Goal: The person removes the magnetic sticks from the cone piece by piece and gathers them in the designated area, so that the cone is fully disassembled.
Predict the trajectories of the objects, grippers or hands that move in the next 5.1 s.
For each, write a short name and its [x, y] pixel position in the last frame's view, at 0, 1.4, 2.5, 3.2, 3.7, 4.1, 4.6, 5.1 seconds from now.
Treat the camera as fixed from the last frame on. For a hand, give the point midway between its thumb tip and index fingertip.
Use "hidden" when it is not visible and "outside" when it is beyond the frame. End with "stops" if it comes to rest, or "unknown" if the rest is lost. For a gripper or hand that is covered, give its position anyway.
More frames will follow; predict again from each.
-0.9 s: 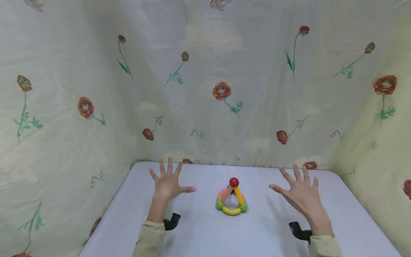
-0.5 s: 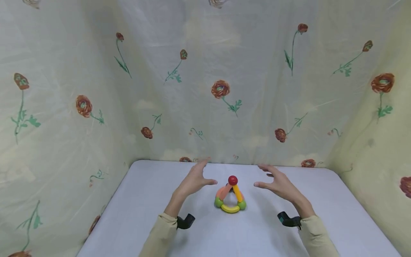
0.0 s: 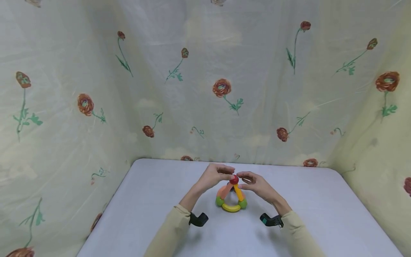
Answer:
red ball: [234, 179] [234, 181] [237, 188] [236, 187] [235, 187] [234, 186] [233, 183] [225, 169]
straight pink stick: [226, 191] [225, 192] [227, 202] stops
straight orange stick: [239, 193] [239, 196] [242, 204] stops
curved yellow stick: [231, 208] [231, 210] [234, 220] stops
green ball: [220, 201] [219, 202] [221, 212] stops
green ball: [243, 203] [243, 205] [246, 214] stops
curved pink stick: [220, 192] [220, 194] [221, 202] stops
left hand: [237, 171] [237, 175] [240, 182] [241, 184] [240, 182] [238, 181] [236, 177] [229, 164]
right hand: [240, 177] [234, 181] [235, 187] stops

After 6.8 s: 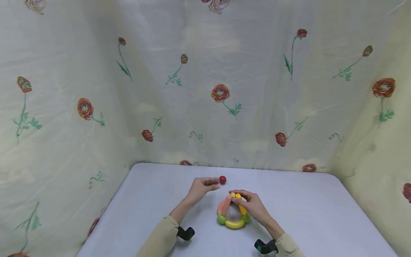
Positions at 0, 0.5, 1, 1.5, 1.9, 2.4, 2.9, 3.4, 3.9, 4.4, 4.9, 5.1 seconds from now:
straight pink stick: [226, 206] [226, 207] [219, 206] [208, 214] [207, 220] stops
straight yellow stick: [233, 195] [233, 195] [233, 195] [233, 195] [233, 195] [233, 195] [232, 196] [231, 207] [233, 214] stops
straight orange stick: [242, 207] [242, 207] [242, 207] [242, 207] [242, 207] [242, 207] [243, 205] [247, 204] [247, 204] [257, 207] [261, 219] [263, 219]
left hand: [223, 178] [233, 191] [223, 192] [205, 206] [203, 214] [228, 194] [235, 192] [236, 203] [236, 207] [234, 202] stops
right hand: [233, 190] [234, 191] [234, 191] [234, 190] [234, 190] [235, 189] [240, 191] [245, 191] [246, 191] [256, 197] [261, 209] [257, 201]

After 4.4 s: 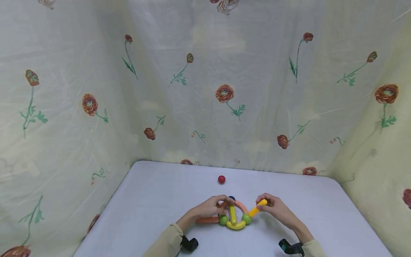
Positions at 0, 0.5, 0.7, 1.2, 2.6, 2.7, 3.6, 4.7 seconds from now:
straight pink stick: [207, 221] [207, 221] [207, 221] [207, 221] [204, 185] stops
straight orange stick: [258, 208] [261, 220] [263, 221] hidden hidden hidden hidden hidden
left hand: [234, 203] [234, 203] [233, 201] [221, 207] [215, 181] [215, 180] [232, 197] [238, 208]
right hand: [257, 199] [261, 211] [258, 202] [243, 206] stops

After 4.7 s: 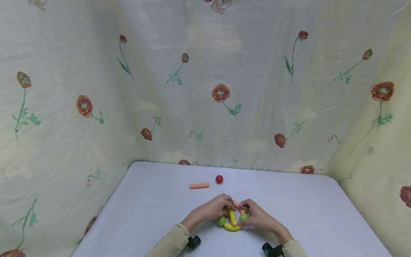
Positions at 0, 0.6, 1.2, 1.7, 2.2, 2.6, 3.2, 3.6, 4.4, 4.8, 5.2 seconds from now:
straight yellow stick: [232, 216] [231, 213] [215, 197] [198, 197] stops
straight orange stick: hidden hidden hidden hidden hidden hidden [257, 218] [257, 218] [260, 218] [272, 197] [278, 195]
left hand: [235, 207] [235, 207] [219, 194] [202, 194] [211, 191] [228, 203] [230, 208] stops
right hand: [240, 208] [240, 208] [240, 208] [240, 208] [240, 208] [244, 206] [251, 213] [251, 213] [254, 212] [266, 193] [271, 190]

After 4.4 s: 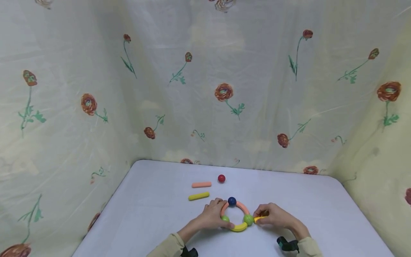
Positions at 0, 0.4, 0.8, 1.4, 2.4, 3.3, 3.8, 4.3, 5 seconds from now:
straight orange stick: [262, 218] [275, 197] [280, 195] [283, 200] stops
curved yellow stick: [240, 228] [239, 228] [239, 228] [239, 228] [246, 216] [245, 215] [246, 216] [249, 216] [274, 221]
green ball: [225, 219] [225, 220] [225, 220] [225, 220] [240, 226] stops
green ball: [249, 220] [248, 220] [248, 220] [248, 220] [239, 204] stops
dark blue ball: [232, 201] [232, 201] [232, 201] [232, 201] [220, 211] [220, 214] stops
curved pink stick: [223, 208] [223, 209] [223, 209] [223, 209] [226, 225] [231, 228] stops
curved pink stick: [243, 207] [243, 207] [243, 207] [243, 207] [228, 203] stops
left hand: [234, 208] [234, 208] [234, 208] [236, 190] [226, 206] [230, 208] stops
right hand: [256, 212] [268, 193] [273, 190] [253, 204] [242, 197] [244, 203] [246, 205] [248, 205] [271, 209]

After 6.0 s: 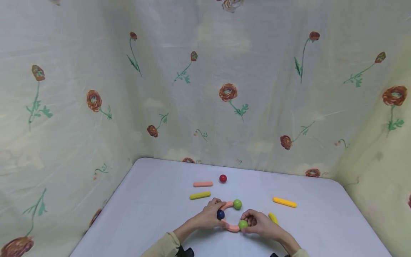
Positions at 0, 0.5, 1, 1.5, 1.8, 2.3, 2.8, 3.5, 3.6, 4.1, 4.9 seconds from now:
green ball: [243, 225] [247, 213] [244, 182] [244, 186] stops
green ball: [238, 204] [238, 204] [238, 204] [238, 204] [238, 204] [237, 205] [220, 204] [218, 204] stops
dark blue ball: [220, 214] [220, 214] [220, 214] [220, 214] [220, 214] [220, 215] [229, 225] [233, 224] stops
curved pink stick: [232, 228] [232, 228] [232, 228] [232, 228] [232, 228] [227, 226] [239, 223] [241, 218] [241, 217] [241, 216] [256, 218]
curved pink stick: [227, 205] [227, 205] [227, 205] [227, 205] [227, 205] [227, 205] [220, 220] [226, 223] stops
left hand: [231, 208] [232, 208] [231, 208] [231, 208] [231, 205] [229, 200] [223, 210] [231, 214] [232, 216] stops
right hand: [243, 218] [247, 206] [247, 179] [247, 180] [247, 182] [231, 218] [242, 217] [244, 203] [243, 205] [243, 206] [259, 209]

